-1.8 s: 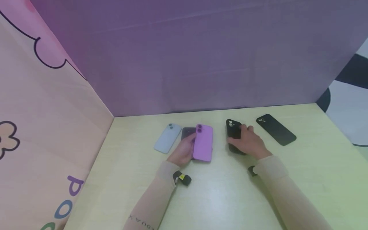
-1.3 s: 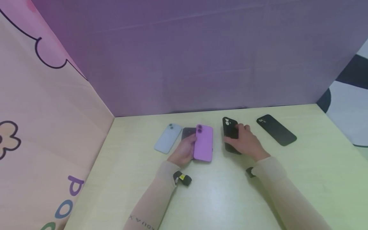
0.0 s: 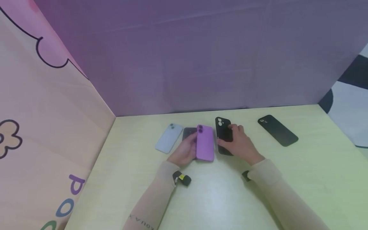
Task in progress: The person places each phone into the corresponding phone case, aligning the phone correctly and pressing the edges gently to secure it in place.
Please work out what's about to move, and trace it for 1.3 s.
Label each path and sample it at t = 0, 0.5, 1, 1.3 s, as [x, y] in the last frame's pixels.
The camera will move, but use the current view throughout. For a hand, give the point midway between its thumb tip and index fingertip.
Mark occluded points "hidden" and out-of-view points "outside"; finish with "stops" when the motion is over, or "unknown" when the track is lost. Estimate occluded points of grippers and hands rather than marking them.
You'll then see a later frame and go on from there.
black phone case: [225, 136] [222, 137] [219, 138] [218, 140]

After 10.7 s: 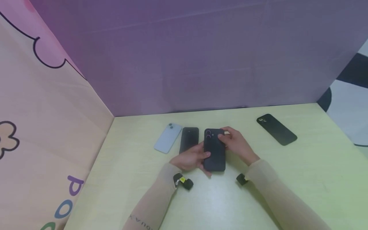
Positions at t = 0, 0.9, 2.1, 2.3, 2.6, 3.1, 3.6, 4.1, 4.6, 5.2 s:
purple phone: [214, 149] [214, 145] [217, 138] [217, 138] [216, 138] [215, 136] [213, 134] stops
black phone case: [214, 149] [214, 145] [217, 138] [217, 138] [216, 138] [215, 136] [213, 134] stops
right hand: [220, 133] [217, 140] [222, 133] [222, 133] [221, 133] [219, 137] [218, 147] stops

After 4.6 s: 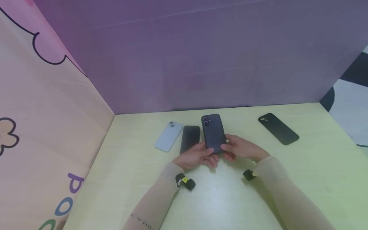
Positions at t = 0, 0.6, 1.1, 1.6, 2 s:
purple phone: [214, 134] [213, 133] [214, 133] [220, 140] [222, 142]
black phone case: [214, 134] [213, 133] [214, 133] [220, 140] [222, 142]
left hand: [217, 148] [217, 147] [217, 148] [219, 154] [220, 156]
right hand: [222, 146] [220, 144] [220, 145] [227, 129] [231, 125]

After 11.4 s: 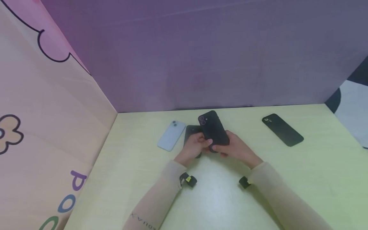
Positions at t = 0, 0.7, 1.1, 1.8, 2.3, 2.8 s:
right hand: [216, 143] [215, 147] [216, 147] [212, 149] [212, 148] [214, 145]

